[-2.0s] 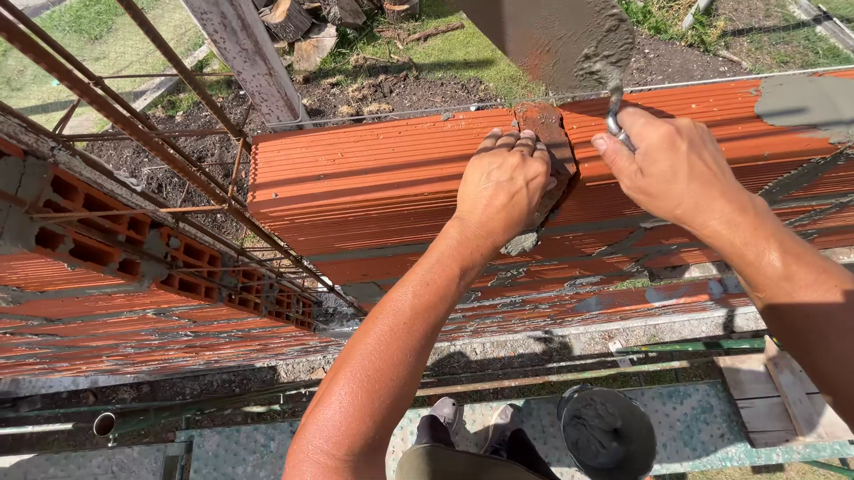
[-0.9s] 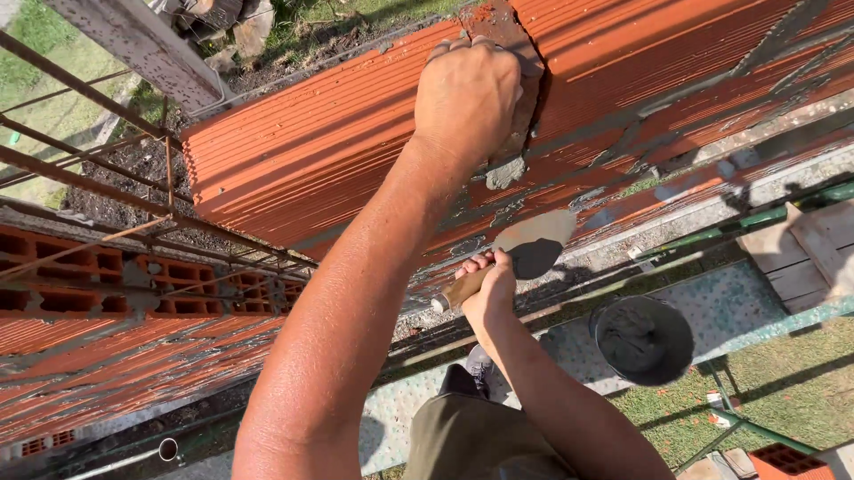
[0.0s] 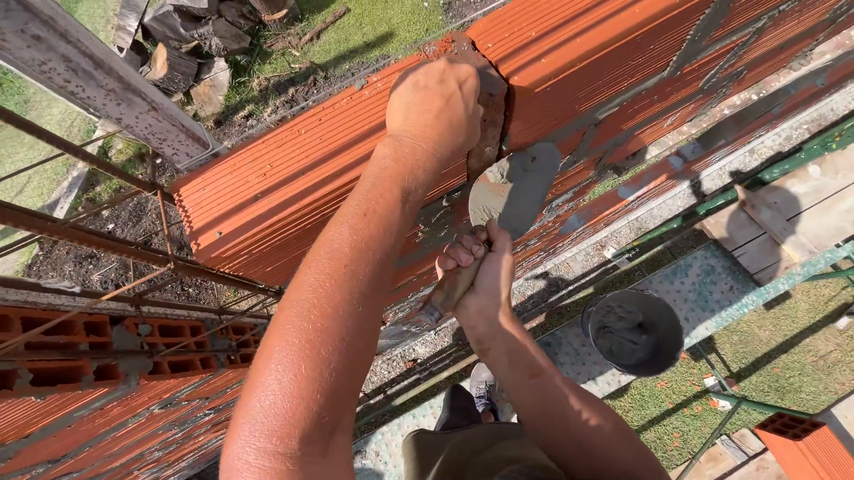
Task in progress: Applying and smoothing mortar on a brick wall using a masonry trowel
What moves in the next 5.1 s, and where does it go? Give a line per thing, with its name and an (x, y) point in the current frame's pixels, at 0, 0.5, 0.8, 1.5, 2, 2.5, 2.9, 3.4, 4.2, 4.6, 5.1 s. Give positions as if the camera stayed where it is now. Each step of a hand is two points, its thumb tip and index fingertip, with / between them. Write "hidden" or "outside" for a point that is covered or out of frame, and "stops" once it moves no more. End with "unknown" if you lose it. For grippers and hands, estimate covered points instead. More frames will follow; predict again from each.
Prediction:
masonry trowel with wooden handle: (504, 197) (833, 250) (773, 306) outside outside (447, 44) (472, 60) (430, 63) outside outside outside
left hand: (481, 104)/(460, 95) (475, 127)/(451, 103) (471, 130)/(455, 76) (482, 114)/(457, 78) (486, 122)/(461, 81) (473, 116)/(464, 84) (475, 116)/(466, 87) (474, 115)/(464, 83) (476, 123)/(454, 82) (479, 118)/(455, 94) (474, 119)/(458, 102)
right hand: (484, 223)/(485, 243) (771, 286)/(748, 308) (725, 342)/(721, 365) (532, 45)/(582, 44) (549, 3)/outside (481, 20)/(502, 15) (487, 55)/(501, 44) (473, 34)/(498, 19) outside (676, 30)/(670, 12) (736, 91)/(743, 111)

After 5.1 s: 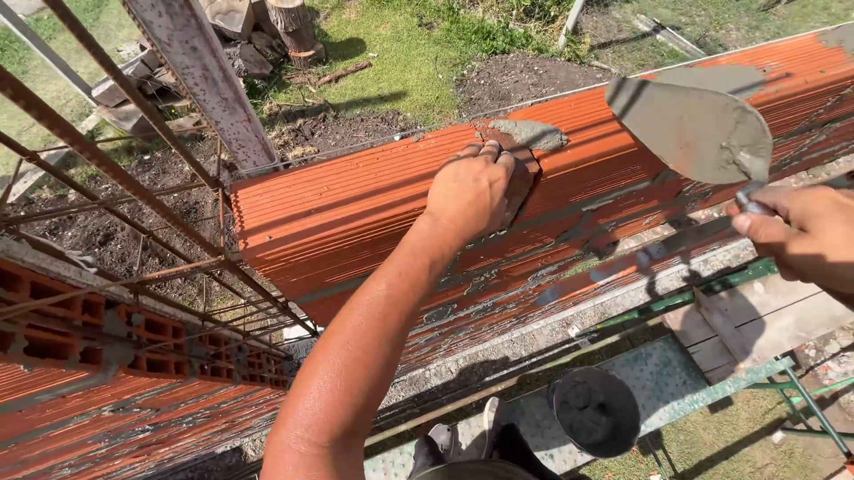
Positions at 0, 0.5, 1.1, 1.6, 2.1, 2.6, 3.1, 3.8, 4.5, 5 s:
masonry trowel with wooden handle: (710, 136) (601, 155) (589, 131) (636, 156) (609, 167) outside outside (499, 111) (586, 292) (462, 319)
left hand: (515, 192)/(502, 175) (503, 185)/(508, 179) (508, 184)/(511, 172) (507, 203)/(511, 170) (501, 200)/(516, 163) (520, 205)/(524, 174) (519, 214)/(519, 166) (521, 226)/(522, 175) (513, 194)/(503, 164) (506, 195)/(498, 163)
right hand: (736, 214)/(739, 231) (623, 212)/(663, 257) (613, 187)/(646, 241) (708, 190)/(695, 222) (694, 173)/(694, 205) (671, 43)/(654, 106) outside (494, 41)/(511, 65) (608, 320)/(637, 335) (456, 336)/(472, 342)

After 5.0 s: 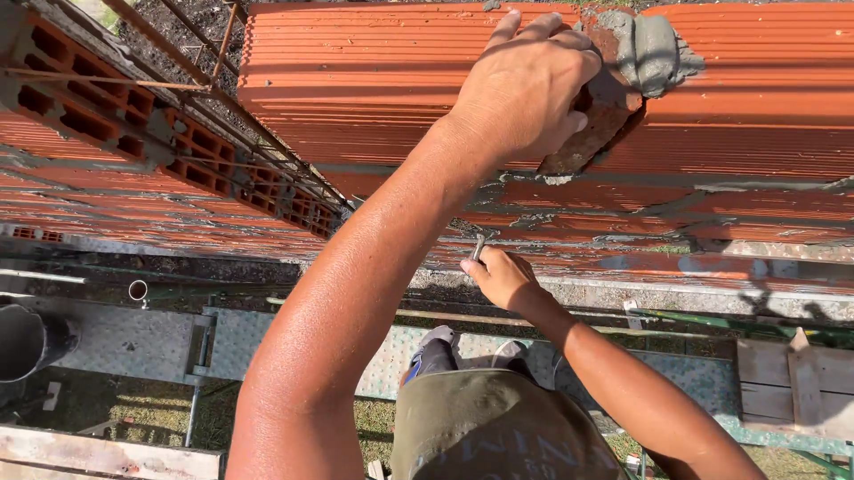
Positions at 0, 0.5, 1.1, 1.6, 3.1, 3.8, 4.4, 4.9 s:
masonry trowel with wooden handle: (478, 248) (399, 203) (445, 183) (636, 197) (762, 122) (730, 125) (730, 124) (711, 126)
left hand: (575, 126)/(584, 79) (629, 124)/(600, 65) (622, 134)/(592, 68) (640, 129)/(589, 76) (584, 148)/(582, 101) (577, 143)/(583, 92) (577, 149)/(583, 96) (575, 153)/(581, 92)
right hand: (463, 262)/(479, 275) (396, 247)/(413, 257) (510, 240)/(518, 256) (652, 232)/(674, 256) (849, 216)/(843, 247) (833, 237)/(832, 237) (831, 248)/(829, 237) (841, 231)/(834, 225)

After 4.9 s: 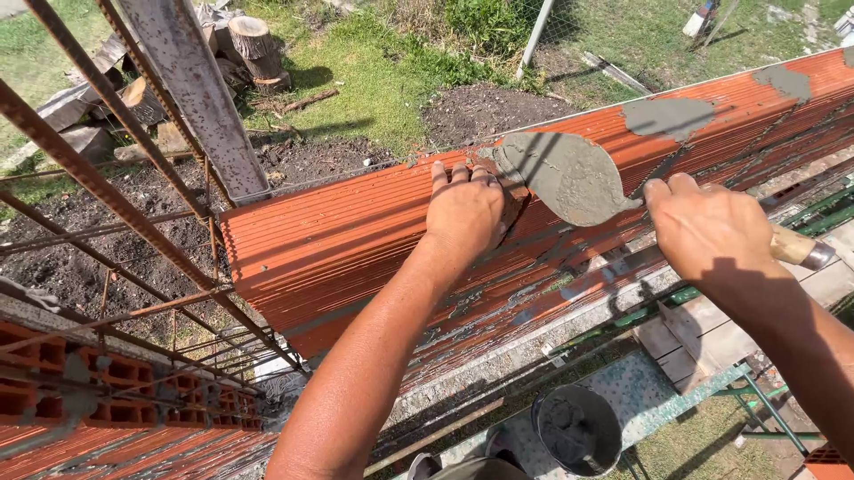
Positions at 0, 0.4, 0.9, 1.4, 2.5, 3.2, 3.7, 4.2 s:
masonry trowel with wooden handle: (579, 181) (611, 161) (588, 174) (578, 180) stops
right hand: (677, 209)/(670, 208) (701, 199)/(696, 197) (688, 212)/(676, 204) (677, 211)/(665, 205) (672, 223)/(659, 218) (677, 214)/(664, 204) stops

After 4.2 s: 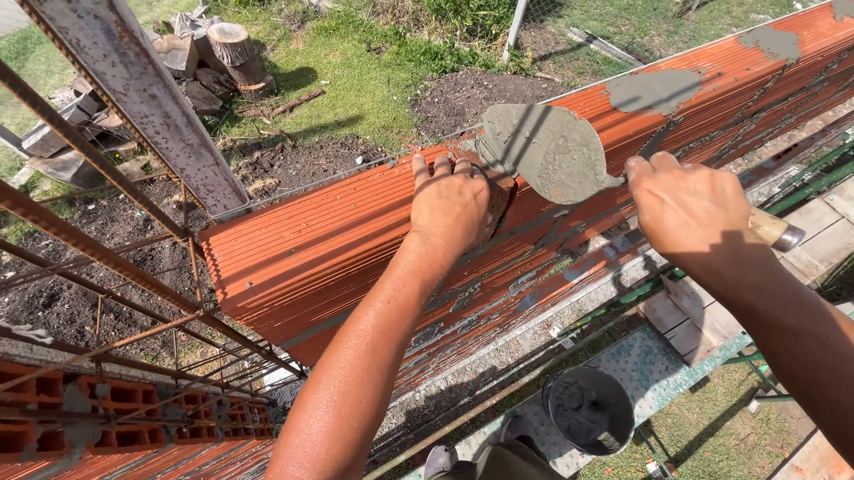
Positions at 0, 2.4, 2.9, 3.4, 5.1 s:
masonry trowel with wooden handle: (560, 157) (581, 406) (608, 418) hidden (586, 402)
right hand: (662, 191)/(650, 186) (577, 419)/(572, 430) (611, 448)/(600, 456) unknown

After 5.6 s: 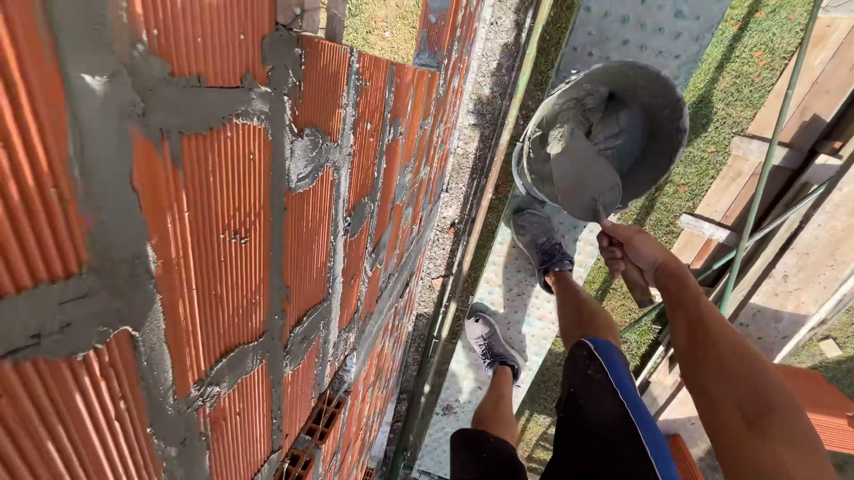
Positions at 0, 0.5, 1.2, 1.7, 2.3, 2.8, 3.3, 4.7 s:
masonry trowel with wooden handle: (587, 180) (522, 267) outside outside (120, 382) (235, 311) outside outside

